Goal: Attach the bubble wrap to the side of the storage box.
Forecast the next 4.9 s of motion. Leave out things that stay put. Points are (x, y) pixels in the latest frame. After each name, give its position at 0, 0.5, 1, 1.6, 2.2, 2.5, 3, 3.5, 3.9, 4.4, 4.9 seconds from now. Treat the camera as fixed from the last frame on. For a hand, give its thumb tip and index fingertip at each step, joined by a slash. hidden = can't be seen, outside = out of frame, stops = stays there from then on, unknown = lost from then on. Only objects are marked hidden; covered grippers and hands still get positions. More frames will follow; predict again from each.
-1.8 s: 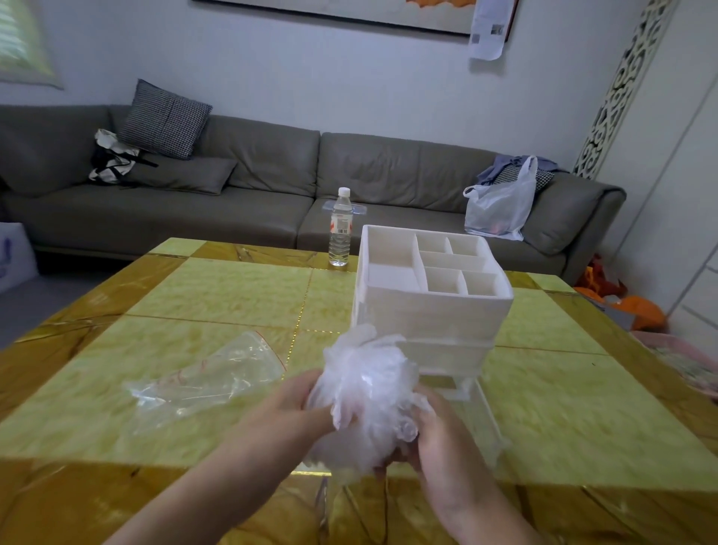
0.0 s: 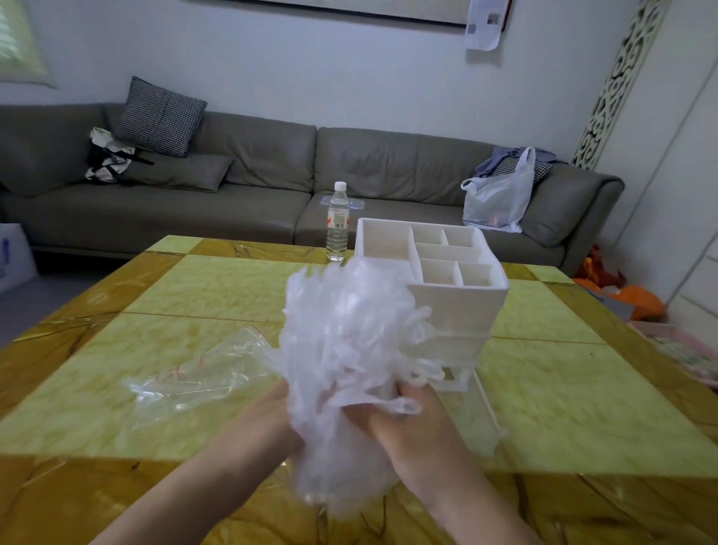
bunch of translucent plastic gloves: hidden (378, 363) (375, 335) (341, 341) (350, 349) (354, 342) (359, 344) (353, 362) (337, 338) (339, 358) (354, 339)
bunch of translucent plastic gloves: hidden hidden (221, 355) (195, 354) stops

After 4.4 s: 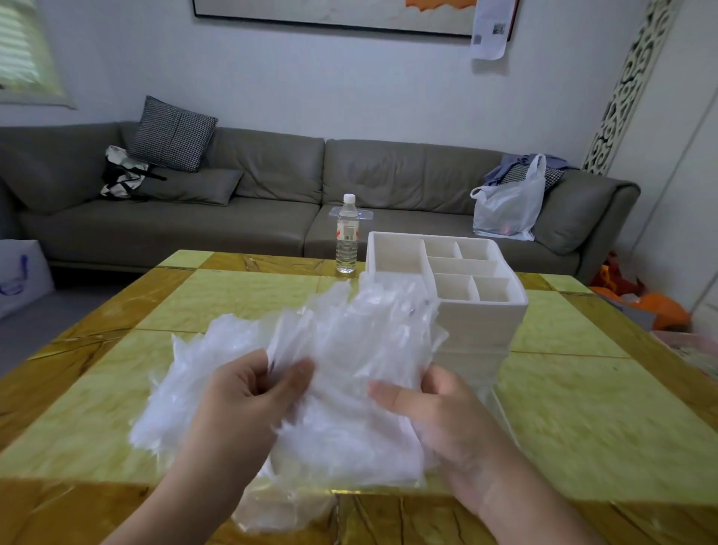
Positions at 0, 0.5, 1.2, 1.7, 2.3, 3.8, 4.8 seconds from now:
bunch of translucent plastic gloves: (353, 382) (369, 360) (371, 363) (356, 368) (374, 384) (433, 417) (430, 390)
left hand: (314, 361)/(296, 407) (361, 430)/(354, 421) (310, 354)/(317, 391) (257, 334)/(281, 363) (354, 417)/(348, 414) (401, 402)/(410, 387) (443, 423)/(446, 408)
right hand: (365, 396)/(367, 375) (399, 356)/(398, 370) (372, 395)/(381, 385) (361, 399)/(377, 406) (403, 363)/(393, 360) (455, 389)/(438, 385) (479, 394)/(477, 392)

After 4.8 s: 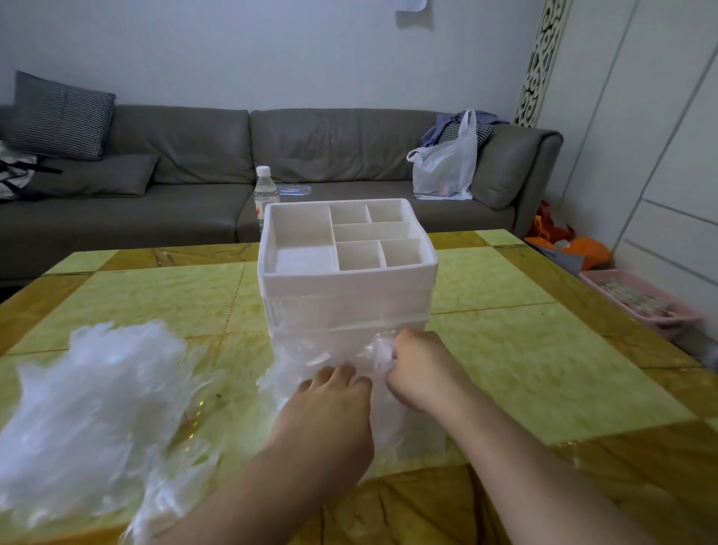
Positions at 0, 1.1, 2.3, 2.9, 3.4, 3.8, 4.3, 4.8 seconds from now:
bunch of translucent plastic gloves: (348, 371) (355, 391) (348, 405) (356, 397) (363, 401) (288, 425) stops
loose clear plastic glove: (168, 494) (168, 494) (168, 494) (168, 494) (168, 494) (168, 494) (113, 522) (161, 458)
left hand: (359, 405)/(366, 387) (360, 427)/(369, 380) (338, 425)/(314, 456) (336, 428)/(324, 411) (328, 420)/(332, 400) (227, 395)/(241, 393) (165, 459)/(171, 438) (217, 409)/(253, 406)
right hand: (400, 366)/(396, 364) (357, 414)/(364, 387) (362, 410)/(367, 373) (367, 415)/(371, 365) (378, 409)/(370, 371) (386, 393)/(375, 389) (302, 397)/(278, 403) (213, 423)/(228, 422)

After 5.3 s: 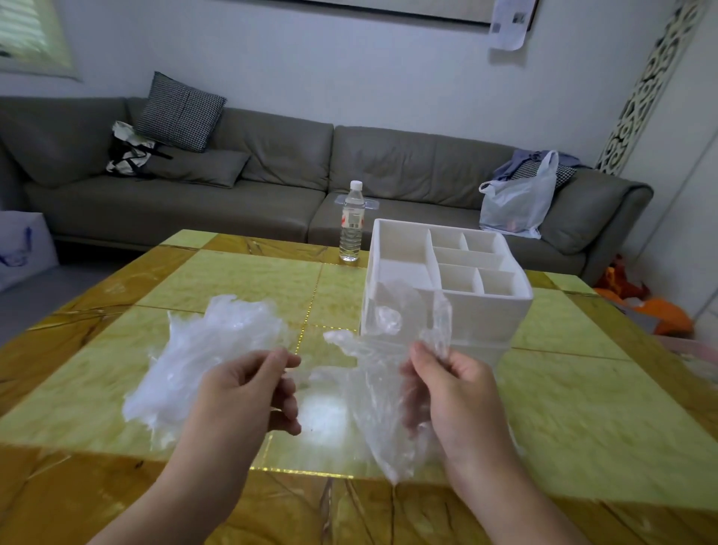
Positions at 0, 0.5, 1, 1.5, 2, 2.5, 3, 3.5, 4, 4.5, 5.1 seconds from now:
loose clear plastic glove: (387, 382) (365, 387) (350, 366) (364, 390) (323, 438) (314, 435) (310, 442) (325, 449) (461, 426) (473, 415) (448, 411)
left hand: (286, 348)/(302, 364) (336, 388)/(337, 409) (303, 362)/(315, 384) (318, 383)/(321, 400) (329, 381)/(316, 368) (264, 311)/(274, 320) (263, 328)/(264, 318) (272, 330)/(278, 332) (439, 415)/(454, 406) (438, 420)/(427, 383) (410, 429)/(413, 398)
right hand: (414, 349)/(403, 378) (436, 337)/(418, 363) (384, 403)/(380, 398) (388, 375)/(389, 384) (359, 411)/(365, 422) (366, 415)/(371, 422) (356, 447)/(362, 454) (375, 440)/(379, 441) (471, 392)/(470, 400) (483, 387)/(484, 388) (428, 432)/(433, 399)

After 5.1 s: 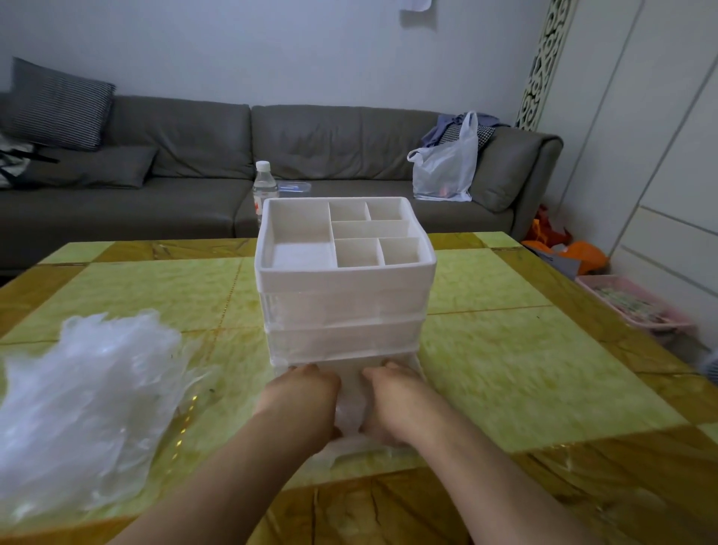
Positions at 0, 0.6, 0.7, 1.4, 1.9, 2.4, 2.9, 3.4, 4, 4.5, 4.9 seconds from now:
left hand: (333, 423)/(336, 389) (327, 420)/(334, 427) (322, 418)/(329, 410) (328, 422)/(326, 399) (350, 405)/(345, 353) (319, 416)/(309, 378) (339, 402)/(324, 362) (313, 408)/(335, 374) (327, 431)/(317, 434) (333, 437)/(297, 408) (339, 445)/(308, 420)
right hand: (353, 422)/(360, 385) (342, 426)/(363, 369) (353, 424)/(371, 369) (351, 422)/(368, 370) (354, 409)/(373, 365) (353, 416)/(368, 368) (357, 413)/(369, 366) (357, 417)/(375, 365) (361, 414)/(376, 403) (388, 418)/(387, 418) (362, 416)/(376, 419)

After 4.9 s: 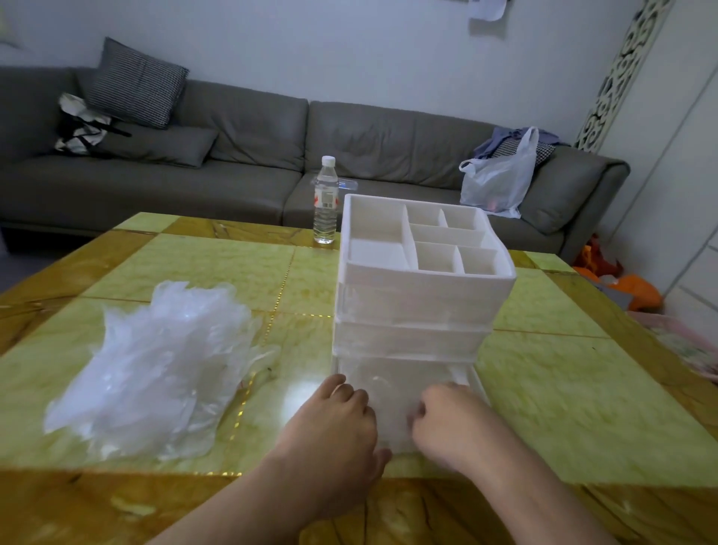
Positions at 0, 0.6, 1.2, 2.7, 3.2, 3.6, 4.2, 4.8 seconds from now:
loose clear plastic glove: (395, 402) (381, 403) (388, 402) (361, 401) (361, 401) (361, 401) hidden hidden
loose clear plastic glove: hidden hidden hidden hidden (155, 308) (172, 289) (340, 354) (306, 385)
left hand: (396, 442)/(362, 413) (353, 443)/(342, 406) (366, 446)/(354, 411) (145, 392)/(135, 365) (118, 327)/(122, 330) (154, 343)/(175, 315) (314, 407)/(306, 383) (291, 390)/(297, 379)
right hand: (415, 417)/(425, 423) (404, 409)/(402, 419) (412, 423)/(434, 443) (382, 371)/(394, 400) (378, 375)/(387, 403) (339, 378)/(337, 389) (340, 368)/(339, 389) (362, 355)/(363, 388)

